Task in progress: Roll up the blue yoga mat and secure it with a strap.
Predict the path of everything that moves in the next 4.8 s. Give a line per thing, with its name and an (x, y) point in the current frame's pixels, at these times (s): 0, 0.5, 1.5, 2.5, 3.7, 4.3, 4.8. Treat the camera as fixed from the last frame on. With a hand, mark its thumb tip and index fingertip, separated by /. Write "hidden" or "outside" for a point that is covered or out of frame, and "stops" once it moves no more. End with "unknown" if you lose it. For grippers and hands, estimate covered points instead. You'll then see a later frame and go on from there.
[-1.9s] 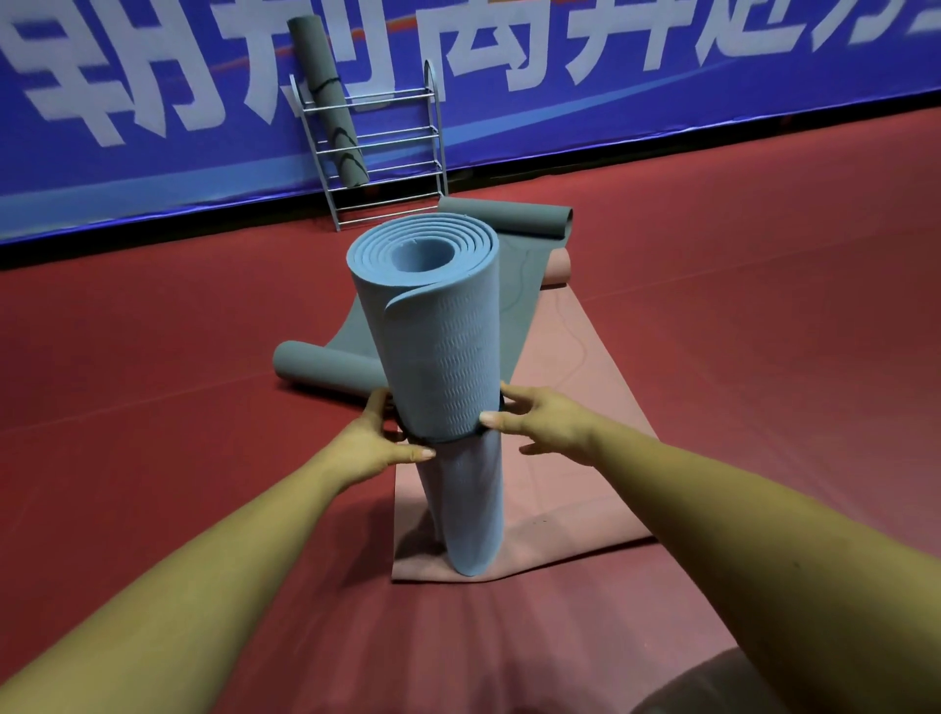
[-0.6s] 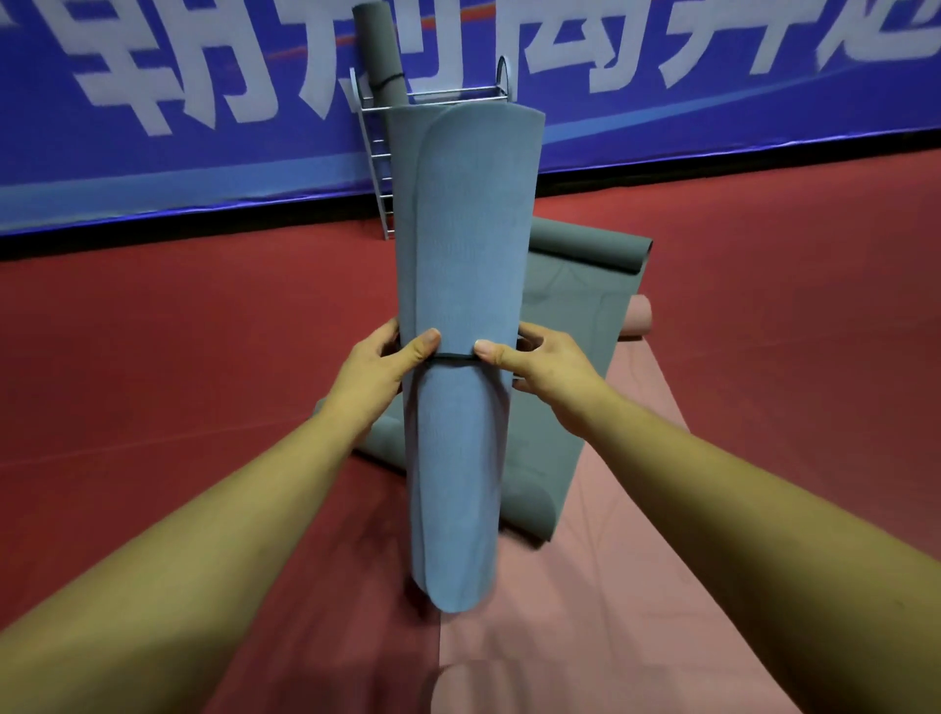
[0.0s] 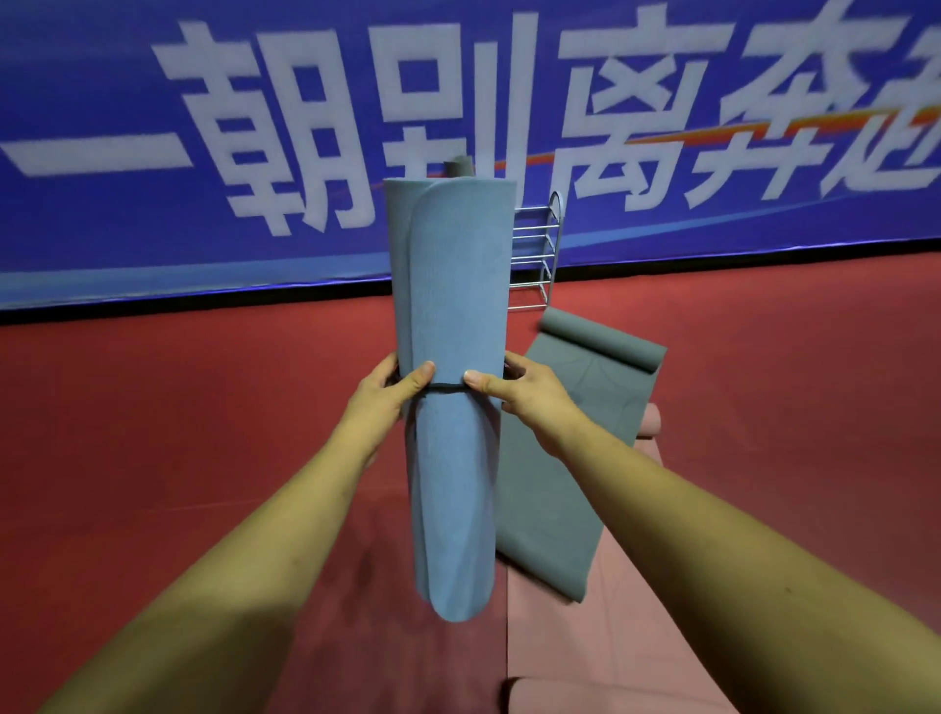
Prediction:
rolled blue yoga mat with black strap: (453, 390) (314, 317) (370, 140) (491, 78) (504, 117) (508, 106) (510, 114)
left hand: (435, 369)/(428, 349) (296, 301)/(295, 279) (360, 132)/(363, 133) (482, 86)/(484, 75) (494, 117)/(496, 119) (497, 95)/(495, 106) (497, 94)/(497, 121)
right hand: (467, 378)/(471, 356) (331, 309)/(343, 291) (375, 143)/(387, 134) (493, 80)/(501, 70) (518, 118)/(512, 117) (525, 99)/(516, 112) (523, 103)/(514, 113)

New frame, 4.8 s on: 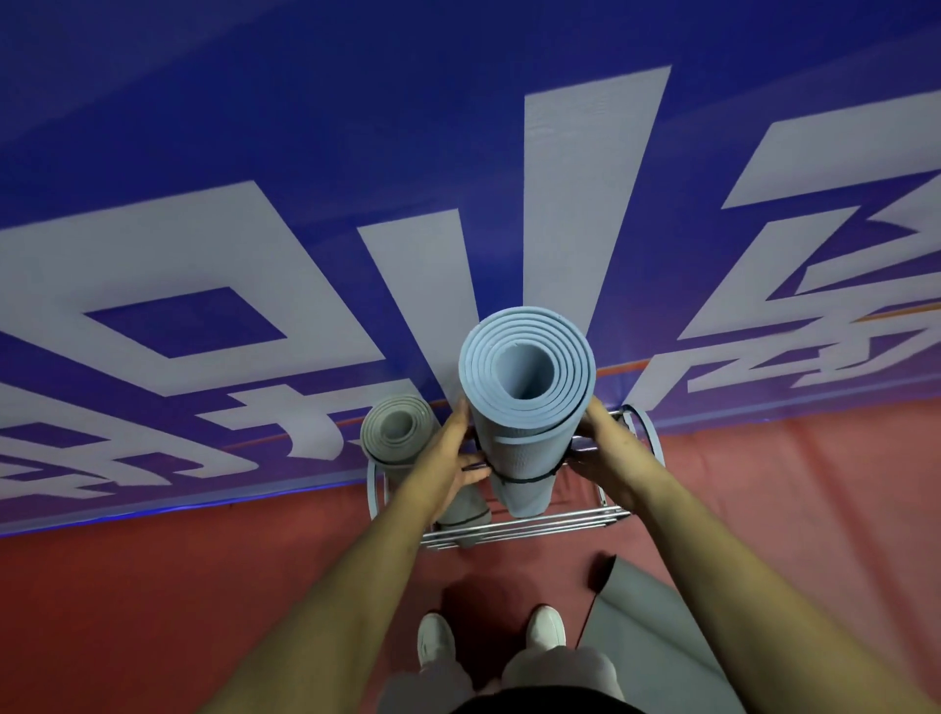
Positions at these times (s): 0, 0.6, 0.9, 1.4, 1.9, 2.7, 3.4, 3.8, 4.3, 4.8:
rolled blue yoga mat with black strap: (525, 420) (517, 445) (516, 452) (503, 473) (499, 480) (516, 487) (550, 482) stops
left hand: (474, 393)/(484, 400) (489, 430)/(492, 419) (483, 450)/(480, 430) (474, 464)/(473, 452) (479, 485)/(467, 463) (481, 483)/(475, 475) (484, 466)/(485, 464) (444, 419)/(454, 422) (316, 529)/(321, 545) outside
right hand: (572, 384)/(539, 404) (527, 427)/(527, 422) (521, 442)/(539, 435) (508, 460)/(526, 460) (508, 468)/(516, 465) (518, 478)/(531, 480) (560, 461)/(569, 461) (546, 433)/(556, 436) (424, 585)/(429, 613) outside

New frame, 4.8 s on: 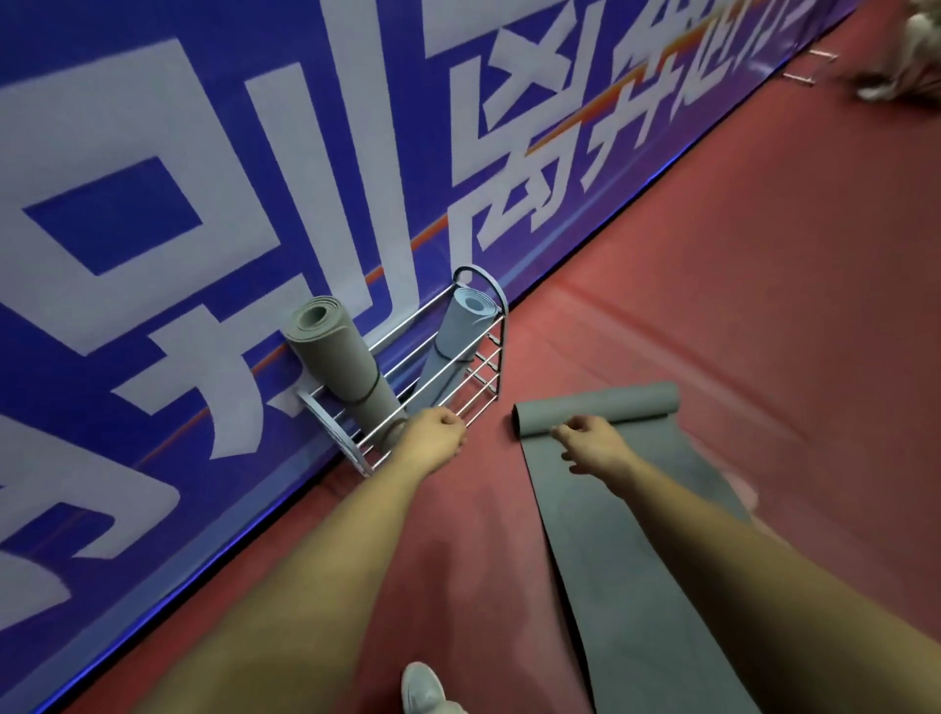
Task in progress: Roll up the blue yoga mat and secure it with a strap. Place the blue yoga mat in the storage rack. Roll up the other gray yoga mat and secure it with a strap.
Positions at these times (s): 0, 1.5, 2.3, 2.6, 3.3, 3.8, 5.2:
gray yoga mat with line markings: (625, 559) (625, 559) (741, 701) outside outside outside outside
left hand: (455, 430)/(465, 441) outside outside outside outside outside outside
right hand: (553, 428)/(562, 441) outside outside outside outside outside outside

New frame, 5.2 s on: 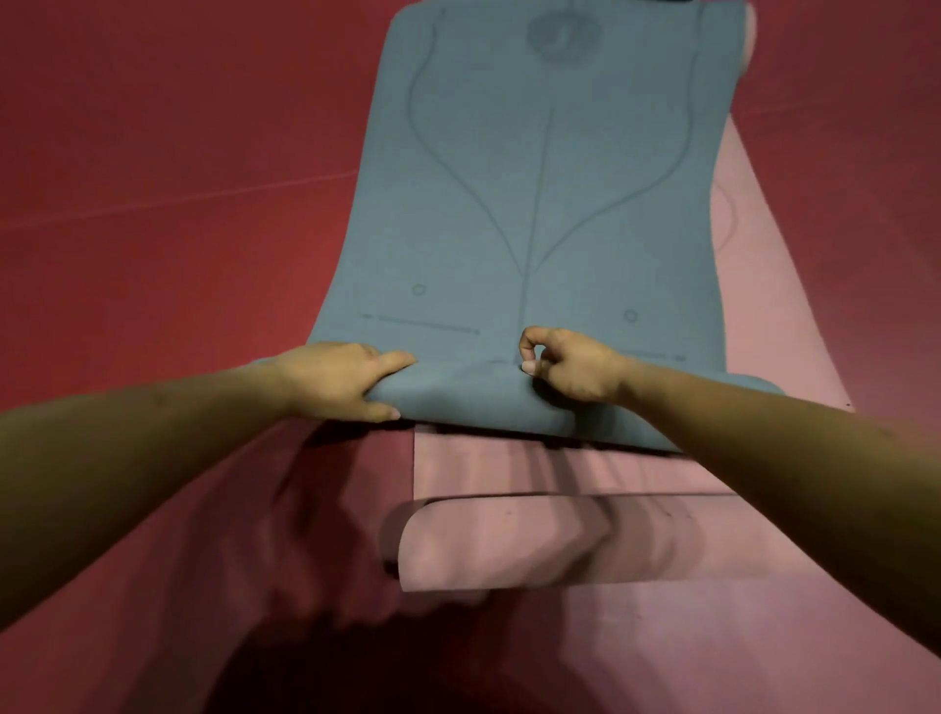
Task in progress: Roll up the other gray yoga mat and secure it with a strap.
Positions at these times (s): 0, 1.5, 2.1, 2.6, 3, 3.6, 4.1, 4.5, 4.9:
gray yoga mat with line markings: (541, 206) (578, 250) (598, 310) (593, 341) (598, 351) (603, 385) (606, 387) (599, 384) (596, 391)
left hand: (399, 414)/(413, 361) (474, 543)/(457, 472) (496, 595)/(500, 520) (505, 636)/(491, 556) (507, 626)/(516, 530) (499, 693)/(503, 616) (494, 697)/(529, 586) outside/(524, 581) (522, 687)/(524, 580)
right hand: (526, 364)/(534, 366) (607, 502)/(631, 485) (639, 565)/(649, 583) (671, 669)/(697, 592) (688, 669)/(666, 636) outside/(658, 629) outside/(653, 660) outside/(656, 657) outside/(647, 614)

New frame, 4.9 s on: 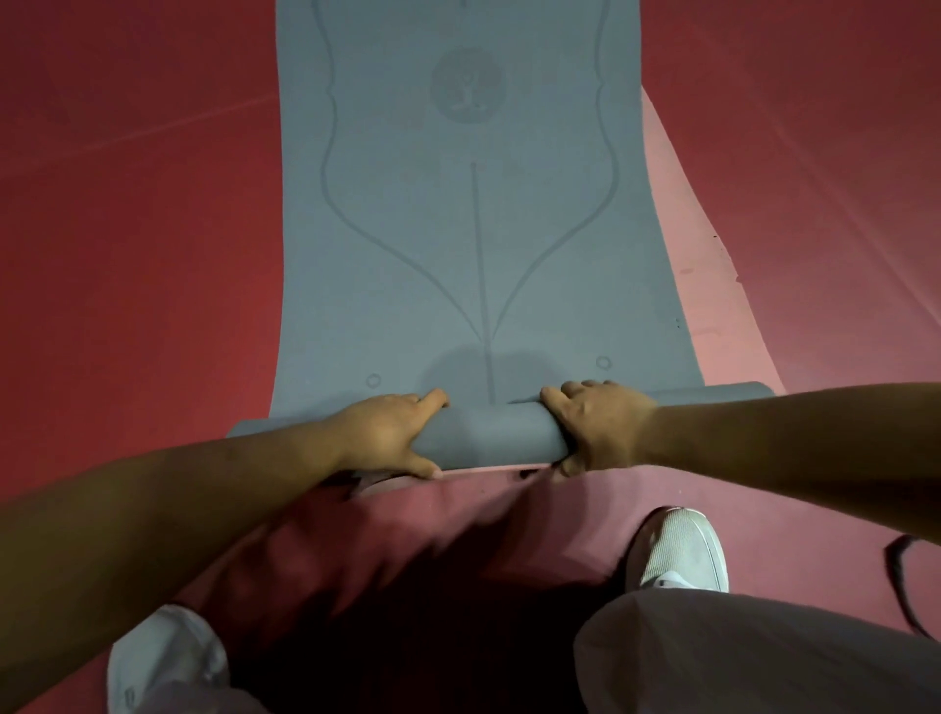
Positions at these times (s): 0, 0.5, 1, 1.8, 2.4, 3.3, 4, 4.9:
gray yoga mat with line markings: (478, 236) (479, 233) (475, 234) (476, 244) (475, 225) (477, 222) (495, 237) (496, 228)
left hand: (445, 473)/(443, 405) (430, 442)/(438, 383) (438, 447)/(429, 416) (418, 409)/(409, 389) (401, 402)/(407, 348) (375, 388)/(390, 317) (393, 439)/(428, 381) (401, 426)/(400, 343)
right hand: (553, 481)/(547, 412) (553, 443)/(535, 411) (542, 447)/(538, 411) (531, 425)/(545, 378) (531, 354)/(541, 340) (545, 369)/(545, 294) (608, 392)/(580, 362) (572, 362)/(575, 316)

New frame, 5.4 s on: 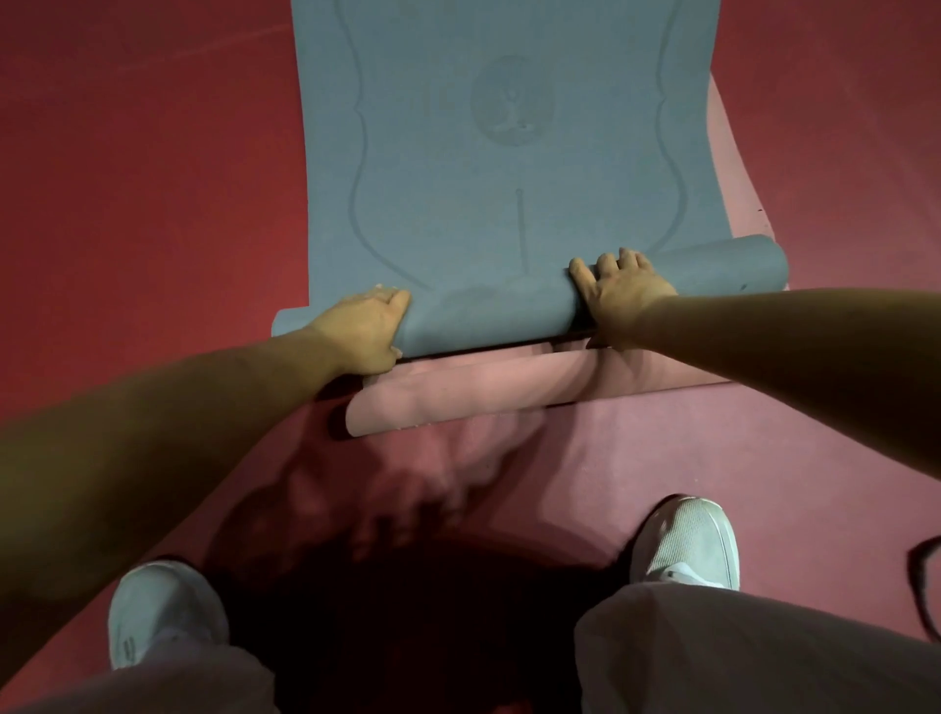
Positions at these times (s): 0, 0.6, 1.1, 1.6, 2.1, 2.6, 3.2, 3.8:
gray yoga mat with line markings: (515, 184) (531, 212) (532, 213) (531, 196) (525, 184) (524, 180) (523, 179) (533, 212)
left hand: (399, 353)/(395, 305) (432, 451)/(446, 399) (424, 425)/(433, 353) (412, 407)/(422, 340) (398, 356)/(407, 305) (404, 331)/(407, 275) (398, 371)/(415, 300) (371, 428)/(417, 353)
right hand: (590, 333)/(581, 257) (624, 409)/(609, 344) (614, 384)/(608, 321) (603, 304)/(614, 291) (586, 332)/(589, 251) (589, 310)/(586, 229) (597, 332)/(593, 263) (578, 393)/(581, 342)

